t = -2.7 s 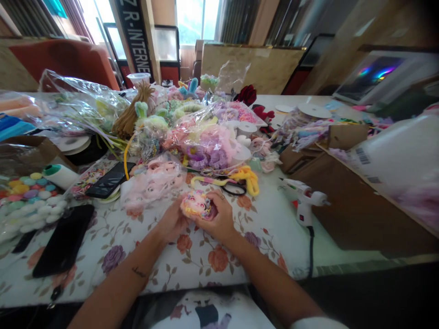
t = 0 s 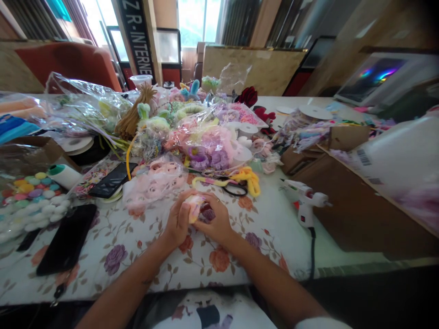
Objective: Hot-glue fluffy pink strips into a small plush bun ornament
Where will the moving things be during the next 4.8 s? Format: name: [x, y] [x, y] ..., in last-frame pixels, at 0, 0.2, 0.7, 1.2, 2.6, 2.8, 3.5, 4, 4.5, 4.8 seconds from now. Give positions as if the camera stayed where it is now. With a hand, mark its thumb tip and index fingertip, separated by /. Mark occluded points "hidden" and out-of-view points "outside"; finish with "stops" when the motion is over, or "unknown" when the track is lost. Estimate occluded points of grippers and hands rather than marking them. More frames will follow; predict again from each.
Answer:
pink plush bun ornament with fluffy strip: [196, 207] [197, 208] [199, 198] [199, 201] [199, 211] [199, 211] [199, 209] [199, 202] stops
left hand: [189, 201]/[196, 194] [191, 201]/[196, 194] [188, 199]/[191, 190] [198, 203]/[200, 192] [193, 203]/[191, 203] [193, 203]/[193, 202] [193, 203]/[193, 202] [196, 200]/[198, 189] [195, 207]/[194, 189] [194, 200]/[195, 188]
right hand: [192, 218]/[198, 199] [192, 217]/[199, 198] [199, 205]/[196, 201] [195, 210]/[199, 201] [200, 203]/[197, 212] [202, 203]/[197, 212] [202, 202]/[198, 210] [202, 199]/[202, 202] [196, 208]/[204, 203] [198, 207]/[205, 201]

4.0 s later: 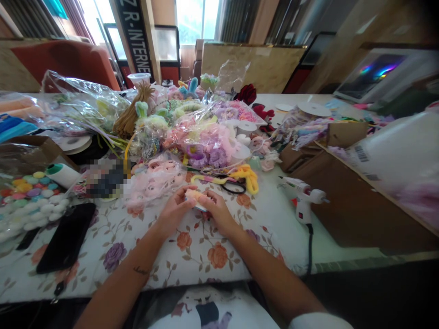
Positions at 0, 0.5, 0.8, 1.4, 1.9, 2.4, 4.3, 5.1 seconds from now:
pink plush bun ornament with fluffy strip: [198, 199] [197, 200] [199, 199] [198, 202] [196, 206] [196, 198] [183, 195] [188, 191]
white hot glue gun: [303, 196] [303, 196] [303, 196] [303, 196] [303, 196] [303, 196] [303, 196] [310, 202]
left hand: [194, 198]/[196, 187] [193, 205]/[193, 186] [192, 198]/[193, 186] [189, 194]/[192, 189] [188, 195]/[191, 192] [196, 204]/[197, 186] [189, 197]/[190, 196] [181, 189]/[186, 183]
right hand: [200, 196]/[200, 200] [194, 206]/[202, 201] [196, 205]/[203, 199] [195, 211]/[202, 198] [191, 219]/[200, 200] [197, 198]/[198, 196] [211, 210]/[206, 204] [291, 205]/[292, 208]

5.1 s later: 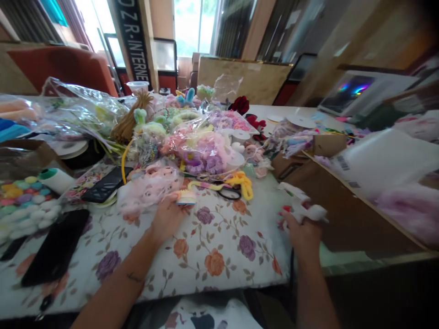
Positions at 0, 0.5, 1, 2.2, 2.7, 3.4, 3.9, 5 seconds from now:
white hot glue gun: [300, 207] [214, 211] [210, 216] stops
left hand: [178, 194]/[183, 189] [173, 192]/[174, 187] [175, 193]/[176, 189] [177, 194]/[176, 191] [176, 194]/[175, 191] stops
right hand: [283, 210]/[284, 214] [203, 227]/[199, 223] [198, 226]/[197, 237] [198, 226]/[200, 245] [198, 226]/[201, 246] [199, 226]/[202, 248] [199, 225]/[202, 247] [200, 227]/[198, 232]

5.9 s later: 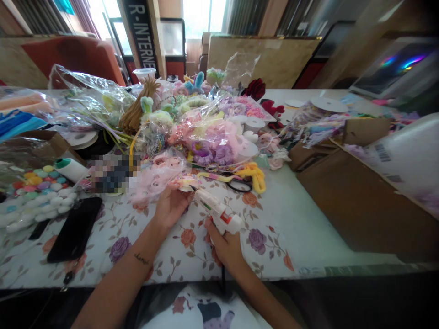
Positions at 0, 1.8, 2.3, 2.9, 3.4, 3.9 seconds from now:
white hot glue gun: [219, 211] [220, 211] [219, 212] [221, 212] [223, 211] [321, 200]
right hand: [206, 219]/[208, 236] [207, 219]/[209, 236] [208, 220]/[208, 235] [208, 219]/[209, 237] [209, 219]/[206, 220] [302, 203]/[299, 211]

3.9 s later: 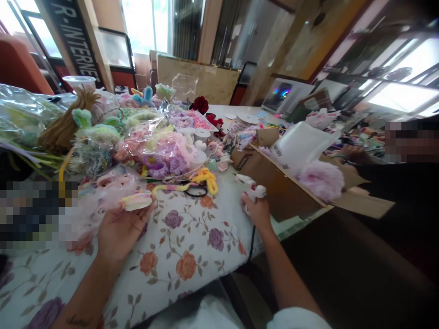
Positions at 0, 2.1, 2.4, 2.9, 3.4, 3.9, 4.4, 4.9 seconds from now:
pink plush bun ornament with fluffy strip: [136, 200] [147, 210] [151, 210] [151, 211] [153, 212] [153, 210] [152, 210] [146, 221]
white hot glue gun: [252, 190] [242, 186] stops
left hand: [124, 207]/[133, 191] [143, 211]/[135, 203] [157, 217]/[147, 206] [159, 217]/[149, 206] [160, 219]/[152, 208] [158, 219]/[149, 209] [157, 219]/[148, 210] [147, 233]/[142, 213]
right hand: [242, 195]/[241, 203] [137, 234]/[130, 227] [152, 235]/[141, 231] [165, 214]/[163, 214] [166, 203]/[169, 205] [167, 202]/[170, 204] [167, 202]/[172, 205] [162, 236]/[150, 242]

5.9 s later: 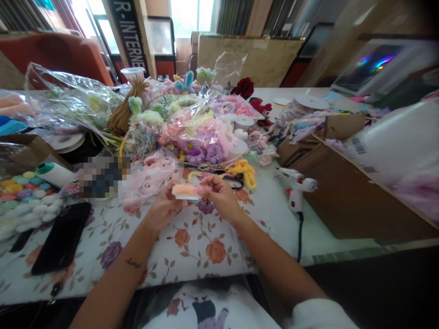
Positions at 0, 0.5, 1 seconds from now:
left hand: [188, 201]/[181, 189] [190, 200]/[186, 188] [193, 201]/[195, 184]

